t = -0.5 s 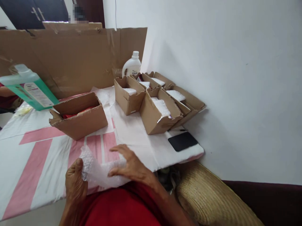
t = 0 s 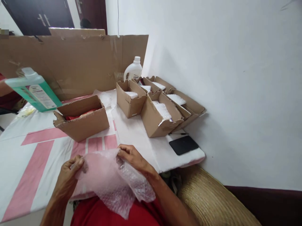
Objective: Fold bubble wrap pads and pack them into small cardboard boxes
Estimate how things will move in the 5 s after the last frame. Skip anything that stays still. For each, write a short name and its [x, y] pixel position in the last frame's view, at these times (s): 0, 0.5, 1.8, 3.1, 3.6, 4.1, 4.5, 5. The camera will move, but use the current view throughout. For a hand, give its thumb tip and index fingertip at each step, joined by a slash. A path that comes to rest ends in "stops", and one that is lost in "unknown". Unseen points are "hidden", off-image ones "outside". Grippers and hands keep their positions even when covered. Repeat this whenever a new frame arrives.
clear bubble wrap sheet: [109, 179] [112, 165] [113, 166] [112, 163] [110, 161] [112, 160] [109, 158] [112, 155]
left hand: [85, 159]/[79, 168] [90, 163]/[86, 174] [103, 166]/[94, 150] [92, 170]/[90, 174] [98, 166]/[86, 155] [101, 177]/[100, 160] [100, 176]/[99, 168] [100, 174]/[105, 170]
right hand: [116, 151]/[118, 159] [121, 127]/[121, 128] [123, 158]/[129, 142] [136, 156]/[136, 159] [128, 159]/[132, 145] [125, 167]/[129, 149] [123, 163]/[125, 167] [119, 165]/[120, 155]

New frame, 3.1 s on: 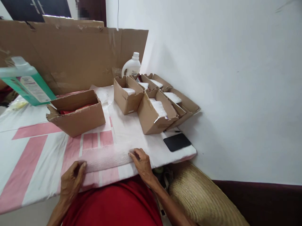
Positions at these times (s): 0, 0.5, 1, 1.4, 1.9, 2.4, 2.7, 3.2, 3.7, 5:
clear bubble wrap sheet: [107, 158] [105, 156] [107, 155] [104, 154] [107, 150] [115, 152] [118, 146] [119, 142] [119, 146] [121, 147]
left hand: [86, 165]/[84, 168] [92, 161]/[80, 150] [96, 171]/[94, 155] [94, 170]/[94, 162] [94, 169]/[99, 165] [107, 152]/[104, 139] [115, 158]/[119, 152] [116, 157]/[120, 150] [110, 156]/[114, 154] [116, 154]/[118, 144]
right hand: [131, 152]/[130, 154] [123, 154]/[127, 141] [120, 162]/[124, 144] [117, 158]/[119, 162] [113, 160]/[115, 150] [122, 155]/[122, 160] [124, 145]/[123, 149] [123, 148]/[121, 140] [124, 156]/[122, 154] [123, 154]/[122, 143]

